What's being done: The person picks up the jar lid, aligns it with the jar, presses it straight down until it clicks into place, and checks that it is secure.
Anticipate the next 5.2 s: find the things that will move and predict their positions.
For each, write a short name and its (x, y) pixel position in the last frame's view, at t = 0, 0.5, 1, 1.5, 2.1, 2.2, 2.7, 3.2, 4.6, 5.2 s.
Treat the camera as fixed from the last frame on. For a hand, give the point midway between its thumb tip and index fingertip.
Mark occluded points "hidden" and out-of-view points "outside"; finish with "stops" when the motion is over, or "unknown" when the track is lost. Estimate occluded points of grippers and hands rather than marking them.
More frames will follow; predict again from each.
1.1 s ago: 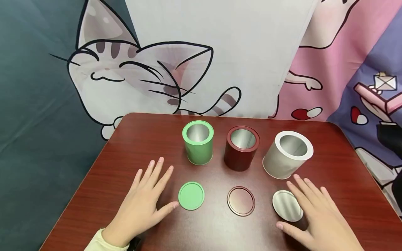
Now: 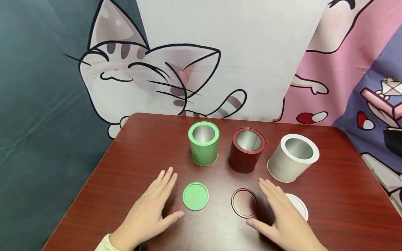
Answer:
left hand: (179, 194) (180, 195) (181, 197) (182, 198) (183, 199) (184, 199) (184, 200) (182, 200) (185, 198) (186, 199)
right hand: (252, 203) (244, 198) (237, 204) (234, 204) (229, 203) (228, 203) (223, 203) (220, 204) (214, 202) (211, 200)

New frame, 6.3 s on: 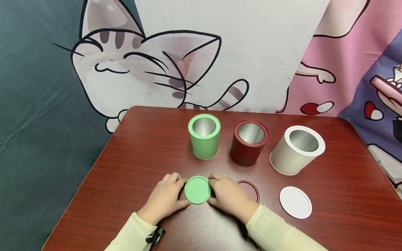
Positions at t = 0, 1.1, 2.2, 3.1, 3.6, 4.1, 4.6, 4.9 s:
green round lid: (198, 190) (197, 189) (198, 179) (198, 173) (197, 168) (197, 165) (199, 158) (200, 155)
left hand: (189, 195) (189, 194) (189, 183) (189, 178) (188, 174) (188, 171) (190, 164) (191, 160)
right hand: (207, 193) (206, 192) (206, 183) (207, 175) (207, 170) (205, 168) (207, 162) (208, 158)

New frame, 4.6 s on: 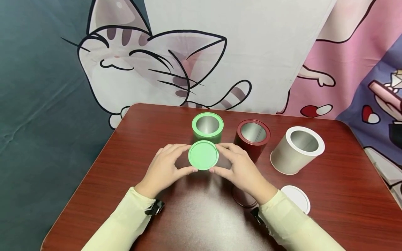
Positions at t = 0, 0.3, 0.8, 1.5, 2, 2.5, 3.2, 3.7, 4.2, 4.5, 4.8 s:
green round lid: (203, 155) (204, 152) (203, 147) (205, 142) (204, 138) (204, 136) (205, 128) (205, 125) (205, 123) stops
left hand: (194, 161) (195, 157) (195, 151) (195, 145) (196, 141) (197, 139) (197, 131) (198, 127) (198, 125) stops
right hand: (211, 159) (212, 155) (210, 150) (210, 146) (211, 142) (212, 140) (212, 132) (212, 129) (213, 127) stops

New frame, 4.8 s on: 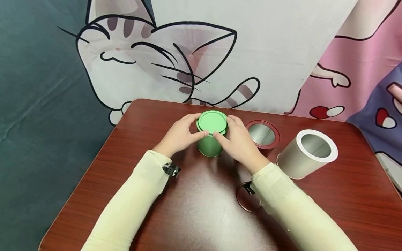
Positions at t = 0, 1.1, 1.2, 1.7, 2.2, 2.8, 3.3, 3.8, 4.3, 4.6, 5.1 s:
left hand: (205, 123) (203, 122) (203, 123) (205, 121) (204, 121) (204, 121) (204, 124) (200, 131) (202, 148) (209, 156) (221, 166)
right hand: (219, 125) (219, 127) (219, 126) (219, 124) (221, 123) (222, 126) (225, 136) (230, 148) (233, 157) (235, 162) (242, 170)

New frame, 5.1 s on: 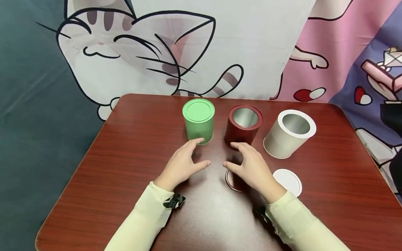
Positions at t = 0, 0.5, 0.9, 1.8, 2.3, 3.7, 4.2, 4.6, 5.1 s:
dark red round lid: (237, 179) (237, 179) (237, 179) (237, 179) (237, 179) (239, 176) (239, 172) (240, 167) (242, 159)
left hand: (207, 151) (213, 156) (219, 164) (225, 173) (227, 176) (228, 178) (229, 175) (231, 169) (232, 161)
right hand: (227, 154) (234, 158) (239, 165) (242, 175) (246, 178) (249, 179) (249, 176) (250, 171) (252, 164)

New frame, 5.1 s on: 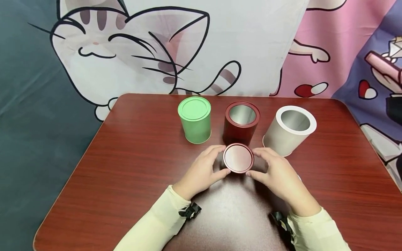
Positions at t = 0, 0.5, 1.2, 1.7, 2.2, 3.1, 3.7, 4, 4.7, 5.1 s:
dark red round lid: (238, 158) (240, 150) (242, 139) (241, 132) (242, 122) (242, 114) stops
left hand: (228, 160) (229, 153) (230, 141) (230, 133) (231, 122) (231, 115) (233, 111) stops
right hand: (249, 163) (251, 156) (253, 146) (252, 137) (252, 127) (252, 117) stops

